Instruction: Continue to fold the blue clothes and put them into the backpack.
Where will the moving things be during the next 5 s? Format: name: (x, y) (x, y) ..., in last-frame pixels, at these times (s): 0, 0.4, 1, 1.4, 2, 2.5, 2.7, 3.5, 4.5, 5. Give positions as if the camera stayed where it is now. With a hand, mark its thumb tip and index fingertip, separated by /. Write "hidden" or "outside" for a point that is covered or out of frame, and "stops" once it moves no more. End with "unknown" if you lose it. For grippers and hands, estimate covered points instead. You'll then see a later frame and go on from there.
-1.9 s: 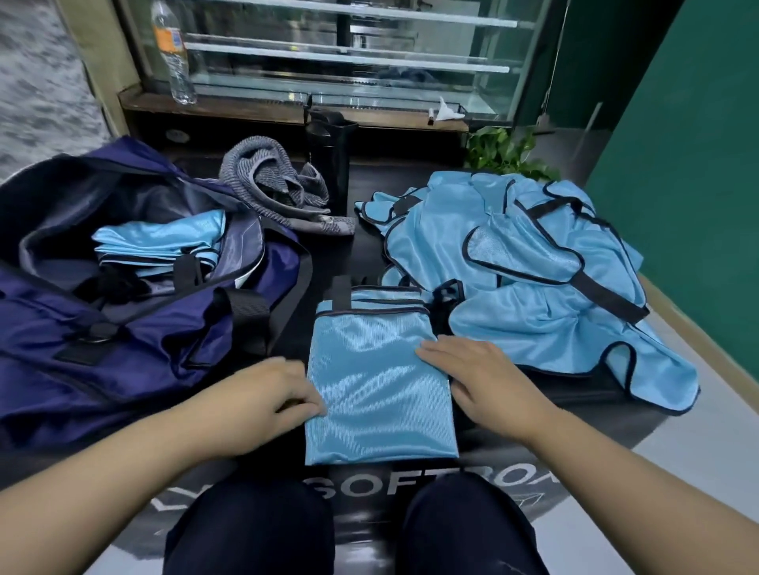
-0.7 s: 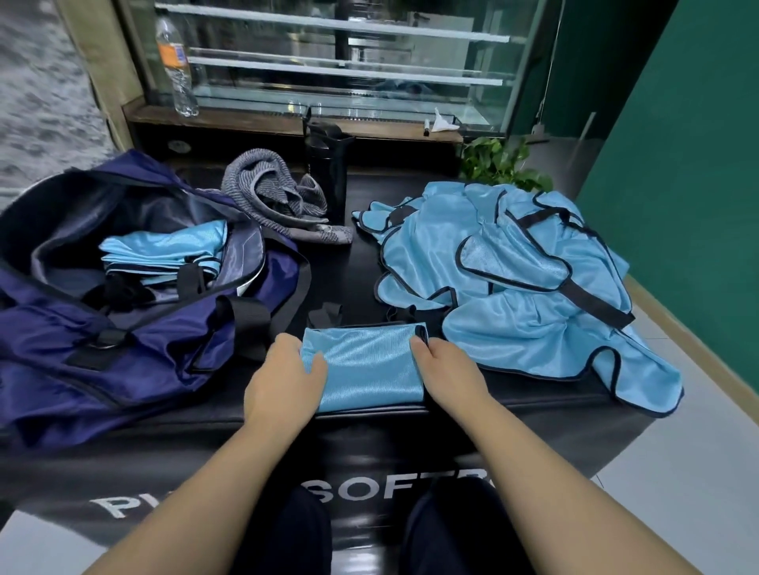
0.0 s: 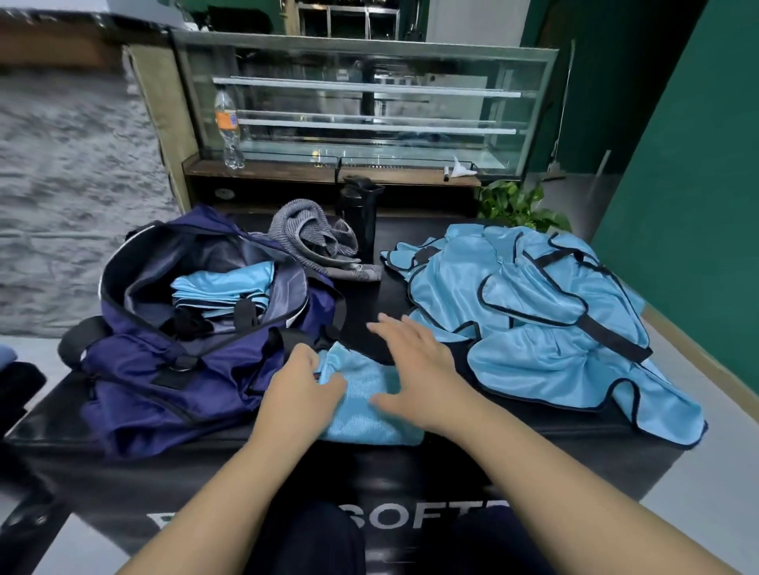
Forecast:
light blue sports vest: (362, 401) (294, 430) (244, 331) (220, 290) (232, 274) (234, 279) (238, 279) (217, 279) stops
light blue sports vest: (563, 344) (563, 344) (563, 344) (563, 344) (563, 344) (563, 344) (563, 344) (563, 344) (562, 355) (519, 397)
left hand: (334, 370)/(313, 373) (309, 378)/(296, 355) (195, 326)/(188, 315) (167, 262)/(143, 242) (238, 290)/(213, 278) (234, 281)/(230, 279) (235, 280)/(240, 277) (367, 380)/(377, 346) (362, 373)/(366, 349) (424, 392)/(430, 361)
right hand: (371, 393)/(366, 318) (298, 377)/(298, 354) (285, 306)/(296, 282) (259, 277)/(251, 273) (254, 287)/(261, 269) (240, 295)/(239, 289) (244, 299)/(242, 290) (452, 348)/(455, 320) (483, 372)/(495, 383) (426, 392)/(410, 401)

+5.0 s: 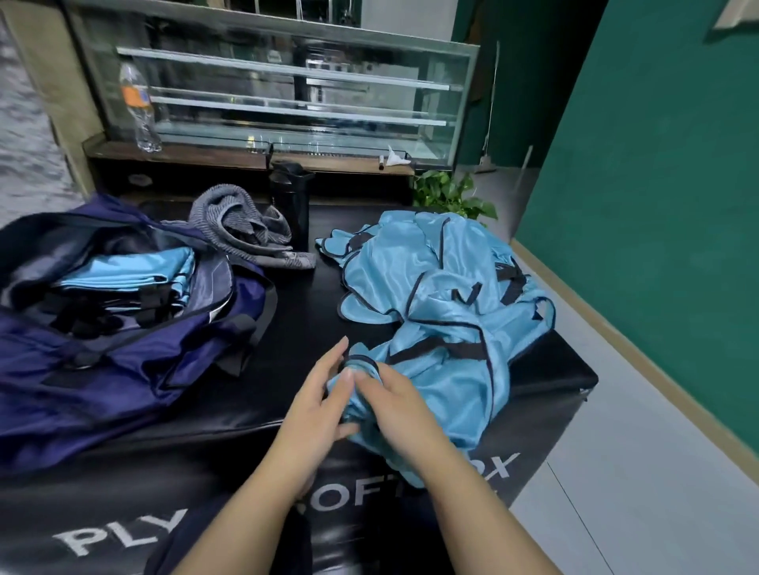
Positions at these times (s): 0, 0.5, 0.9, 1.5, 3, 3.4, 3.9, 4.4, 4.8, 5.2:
light blue sports vest: (445, 368) (398, 416) (364, 427) (358, 436) (362, 501) outside outside outside outside (336, 542)
left hand: (352, 369)/(357, 339) (300, 400)/(306, 389) (257, 413)/(267, 401) (269, 405)/(283, 404) (252, 317)/(228, 356) unknown
right hand: (354, 369)/(339, 379) (454, 394)/(472, 377) (422, 356)/(452, 345) (401, 346)/(425, 316) (369, 314)/(368, 349) outside (372, 498)/(363, 505) (421, 443)/(409, 467) (353, 508)/(371, 538) (436, 487)/(422, 492)

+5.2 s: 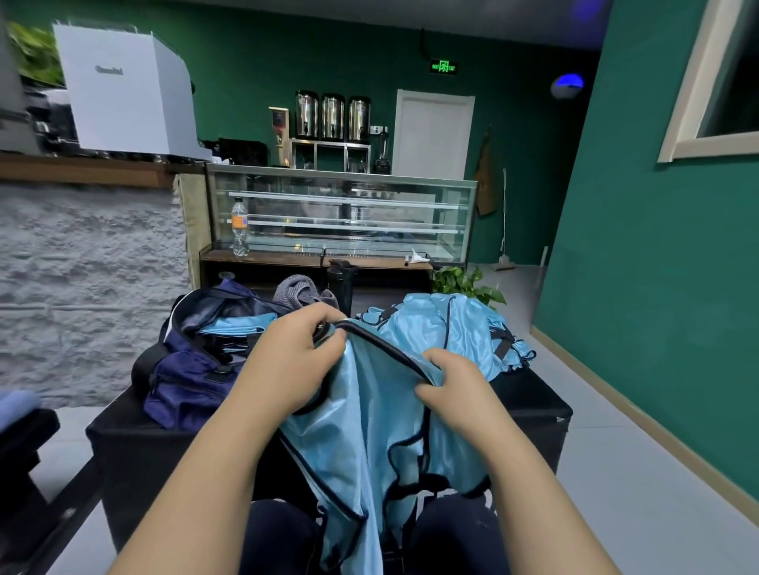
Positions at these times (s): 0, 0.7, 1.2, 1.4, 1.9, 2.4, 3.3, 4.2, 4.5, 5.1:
light blue sports vest: (374, 439) (371, 441) (367, 429) (371, 429) (379, 429) (385, 423) (387, 429) (376, 450) (376, 449) (382, 453)
left hand: (343, 330)/(355, 333) (403, 368)/(405, 332) (374, 321)/(375, 335) (373, 312)/(371, 344) (373, 311)/(343, 364) (389, 346)/(396, 310) (387, 351)/(391, 335) (373, 342)/(372, 348) (363, 333)/(358, 345) (344, 316)/(361, 328)
right hand: (420, 386)/(412, 380) (418, 352)/(405, 350) (421, 341)/(416, 308) (425, 331)/(430, 338) (435, 327)/(415, 311) (438, 351)/(421, 295) (437, 343)/(420, 311) (425, 343)/(413, 325) (429, 332)/(430, 345) (464, 338)/(431, 338)

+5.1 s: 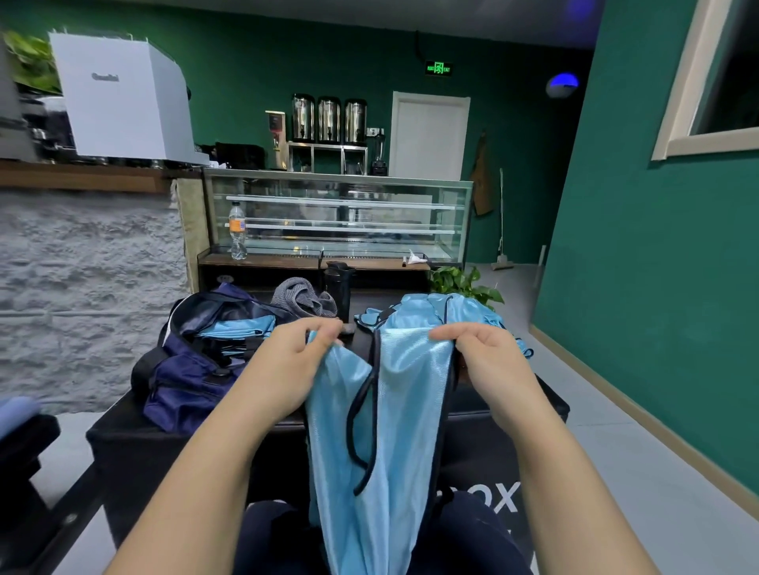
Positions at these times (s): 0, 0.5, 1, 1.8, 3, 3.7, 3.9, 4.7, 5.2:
light blue sports vest: (377, 451) (380, 443) (369, 442) (363, 446) (364, 441) (378, 431) (376, 429) (363, 333) (385, 320)
left hand: (338, 317)/(356, 328) (346, 328)/(357, 325) (386, 341)/(398, 327) (397, 333)/(371, 345) (388, 326)/(355, 340) (366, 321)/(362, 333) (365, 313)/(356, 320) (387, 161)/(350, 166) (387, 175)/(366, 156)
right hand: (457, 336)/(425, 337) (456, 332)/(437, 306) (378, 343)/(378, 299) (400, 347)/(379, 316) (400, 340)/(391, 319) (429, 327)/(419, 309) (430, 320)/(421, 306) (429, 166)/(417, 177) (430, 156)/(417, 165)

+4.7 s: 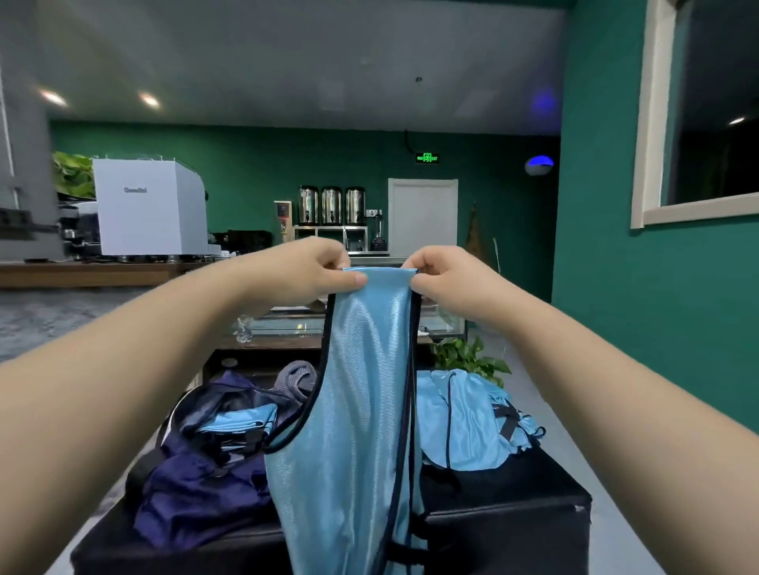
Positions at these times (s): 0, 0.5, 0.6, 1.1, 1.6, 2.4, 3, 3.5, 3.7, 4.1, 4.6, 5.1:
light blue sports vest: (356, 439) (377, 423) (373, 423) (368, 427) (374, 427) (375, 424) (385, 416) (396, 453) (395, 459) (398, 463) (398, 485) (366, 486)
left hand: (371, 277)/(339, 283) (372, 287)/(353, 274) (364, 291)/(346, 278) (360, 275)/(347, 274) (369, 289)/(365, 288) (364, 346)/(337, 360) (348, 354)/(315, 355) (342, 376)/(307, 368) (352, 382)/(323, 379) (415, 317)/(401, 315) (413, 348)/(385, 351) (362, 352)/(369, 357)
right hand: (410, 276)/(400, 286) (410, 266)/(399, 276) (401, 269)/(397, 280) (357, 266)/(360, 286) (374, 257)/(367, 270) (475, 227)/(465, 239) (443, 227)/(436, 244) (455, 236)/(456, 250) (475, 252)/(464, 260) (415, 276)/(410, 289) (407, 334)/(411, 330) (411, 346)/(411, 351)

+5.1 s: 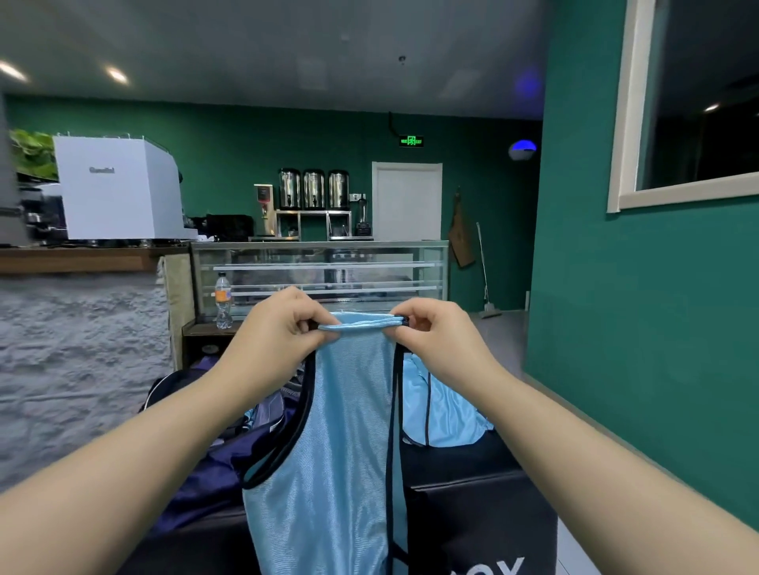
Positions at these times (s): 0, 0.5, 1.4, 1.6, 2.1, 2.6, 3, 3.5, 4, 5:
light blue sports vest: (338, 462) (337, 461) (342, 458) (341, 458) (342, 462) (342, 462) (348, 471) (342, 458) (343, 447) (370, 401)
left hand: (335, 332)/(341, 336) (335, 326)/(338, 324) (346, 327)/(361, 322) (345, 321)/(359, 318) (350, 320)/(359, 314) (351, 326)/(350, 314) (356, 329)/(336, 332) (346, 312)/(324, 303) (336, 287)/(334, 300) (344, 319)/(315, 323)
right hand: (383, 326)/(384, 330) (381, 322)/(372, 317) (386, 328)/(381, 294) (382, 319)/(379, 305) (390, 315)/(390, 313) (390, 321)/(381, 301) (398, 316)/(400, 330) (364, 291)/(376, 303) (339, 268)/(340, 285) (462, 192)/(459, 213)

